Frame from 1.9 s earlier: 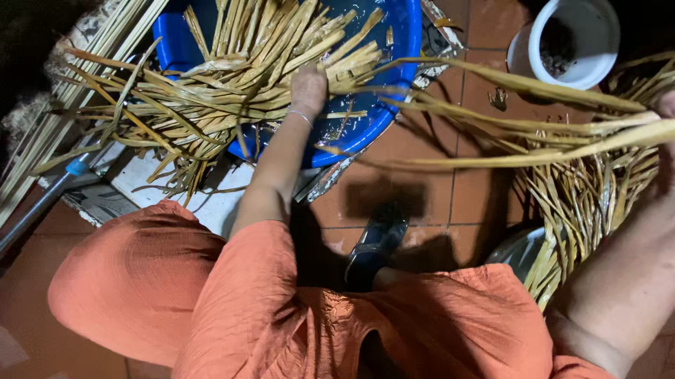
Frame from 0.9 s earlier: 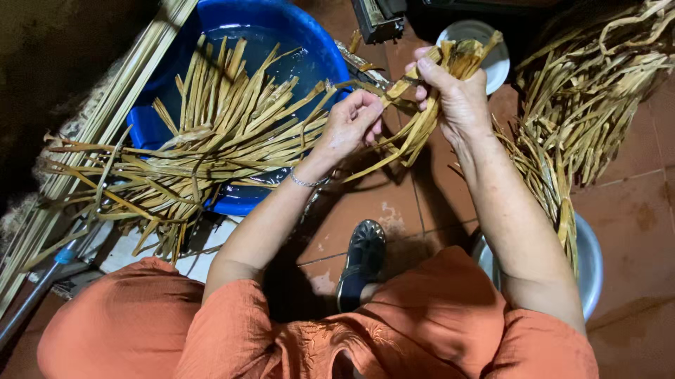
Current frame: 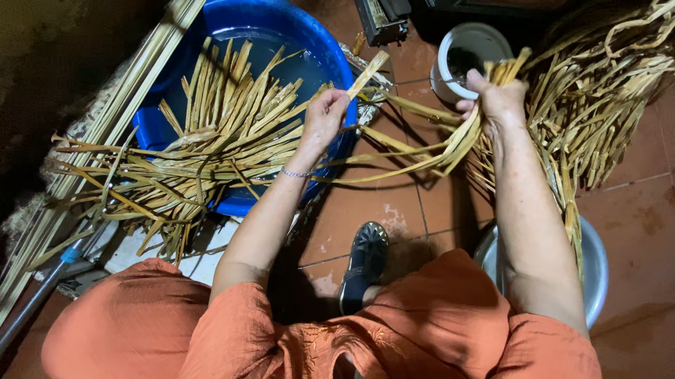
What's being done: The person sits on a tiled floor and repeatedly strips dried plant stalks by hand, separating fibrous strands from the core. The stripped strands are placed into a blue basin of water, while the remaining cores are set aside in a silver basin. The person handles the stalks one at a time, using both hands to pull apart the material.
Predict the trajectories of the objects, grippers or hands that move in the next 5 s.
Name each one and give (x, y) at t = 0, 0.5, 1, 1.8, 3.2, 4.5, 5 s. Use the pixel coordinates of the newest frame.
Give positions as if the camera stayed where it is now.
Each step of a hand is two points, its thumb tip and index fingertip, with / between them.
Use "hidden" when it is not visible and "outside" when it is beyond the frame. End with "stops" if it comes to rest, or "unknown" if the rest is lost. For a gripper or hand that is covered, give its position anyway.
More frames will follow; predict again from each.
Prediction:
small bunch of dried stalks: (464, 132) (463, 136) (464, 143) (438, 138) (475, 112) (413, 144) (400, 151)
single flat dried stalk: (343, 95) (344, 93) (359, 66) (406, 100) (450, 135) hidden hidden
left hand: (348, 95)/(351, 99) (350, 90)/(350, 87) (375, 56)/(376, 52) (390, 113)/(395, 111) (407, 162)/(402, 172) (278, 100)/(281, 94) (357, 143)/(373, 135)
right hand: (470, 68)/(477, 68) (470, 84)/(481, 75) (465, 85)/(465, 86) (433, 82)/(431, 82) (555, 71)/(555, 65) (424, 98)/(426, 99) (408, 94)/(388, 102)

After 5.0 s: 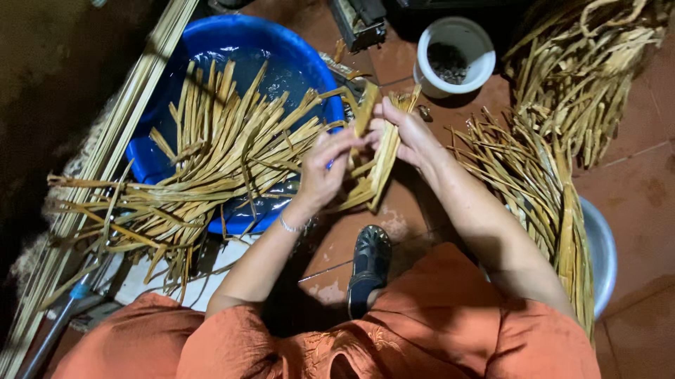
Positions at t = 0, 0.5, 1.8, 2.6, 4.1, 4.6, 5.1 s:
small bunch of dried stalks: (386, 153) (421, 126) (420, 107) (441, 112) hidden (469, 90) (332, 68)
left hand: (341, 152)/(355, 143) (330, 173)/(335, 167) (406, 107)/(397, 115) (395, 164)/(397, 174) (376, 167)/(350, 91) (363, 106)/(371, 91) (232, 102)/(233, 83)
right hand: (386, 97)/(369, 106) (443, 64)/(439, 58) (423, 64)/(414, 72) (508, 61)/(496, 61) unknown

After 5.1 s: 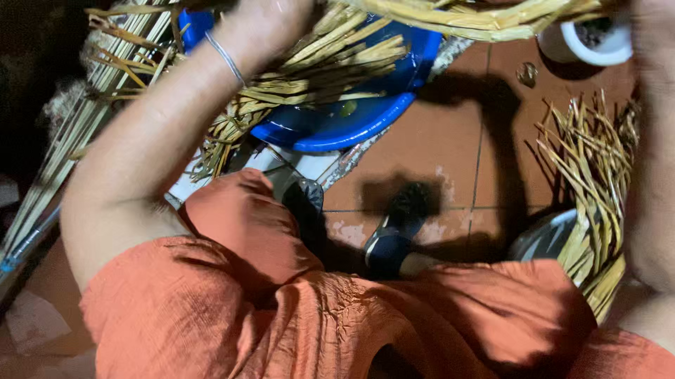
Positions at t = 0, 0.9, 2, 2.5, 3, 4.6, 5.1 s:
small bunch of dried stalks: (454, 16) (297, 82) (430, 47) (460, 55) (528, 177) (562, 251) (562, 251)
left hand: (318, 28)/(326, 3) (284, 120)/(294, 103) (344, 90)/(348, 74) (337, 53)/(337, 37) (518, 76)/(536, 69) (437, 51)/(447, 33) outside
right hand: (572, 61)/(579, 59) (344, 79)/(341, 80) outside unknown

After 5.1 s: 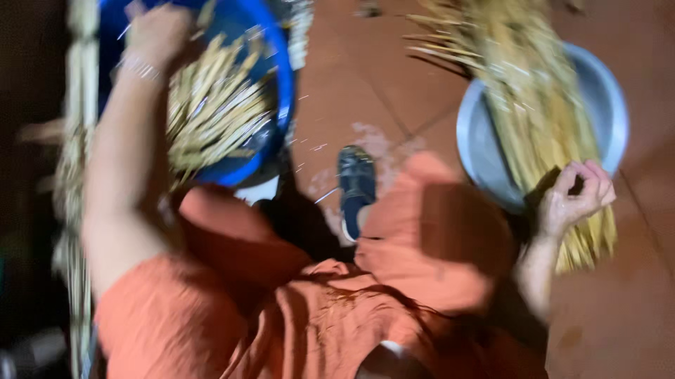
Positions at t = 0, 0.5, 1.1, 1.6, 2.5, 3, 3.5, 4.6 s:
large bundle of dried stalks: (206, 111) (199, 117) (192, 123) (195, 108) (180, 116) (170, 120) (164, 128) (163, 139)
right hand: (556, 147)/(568, 144) (449, 85)/(449, 85) (382, 78)/(378, 71) (376, 81)/(373, 74) (369, 83)/(368, 76) (373, 90)/(371, 81) (332, 87)/(334, 79) outside/(296, 1)

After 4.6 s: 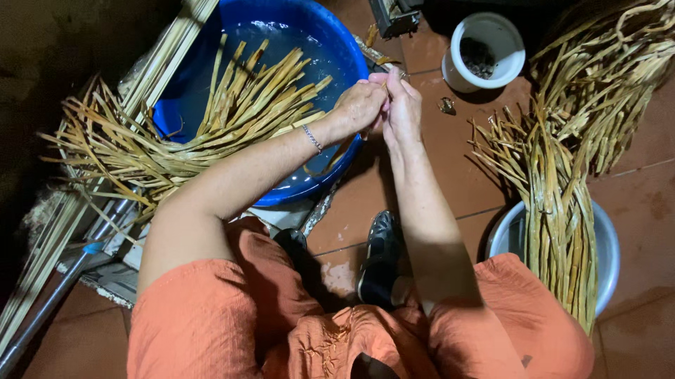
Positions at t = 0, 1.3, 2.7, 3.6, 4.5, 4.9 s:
small bunch of dried stalks: (306, 122) (413, 134) (324, 166) (346, 125) (420, 92) (433, 101)
left hand: (383, 90)/(382, 112) (299, 178)/(300, 176) (261, 143)/(264, 130) (349, 106)/(353, 98) (394, 108)/(389, 113) (384, 123)/(383, 129)
right hand: (396, 68)/(374, 77) (540, 94)/(526, 87) (338, 123)/(337, 123) (370, 90)/(352, 83) (482, 43)/(476, 44) (516, 60)/(510, 51)

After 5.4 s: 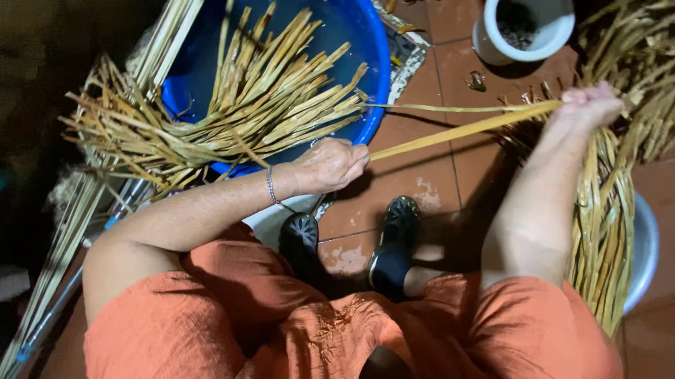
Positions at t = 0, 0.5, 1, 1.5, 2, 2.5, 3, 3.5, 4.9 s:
small bunch of dried stalks: (464, 128) (427, 124) (288, 165) (347, 164) (374, 123) (364, 94) (388, 100) (418, 93) (432, 103)
left hand: (362, 164)/(356, 162) (296, 181)/(294, 177) (274, 146)/(279, 127) (295, 132)/(307, 128) (297, 179)/(308, 174) (361, 101)/(361, 105) (371, 110)/(368, 125) (374, 122)/(372, 131) (295, 172)/(293, 170)
right hand: (614, 91)/(608, 79) (583, 64)/(568, 58) (320, 147)/(315, 142) (356, 109)/(352, 116) (405, 75)/(403, 67) (365, 89)/(358, 80) (407, 69)/(398, 73) (477, 45)/(474, 43) (584, 32)/(565, 31)

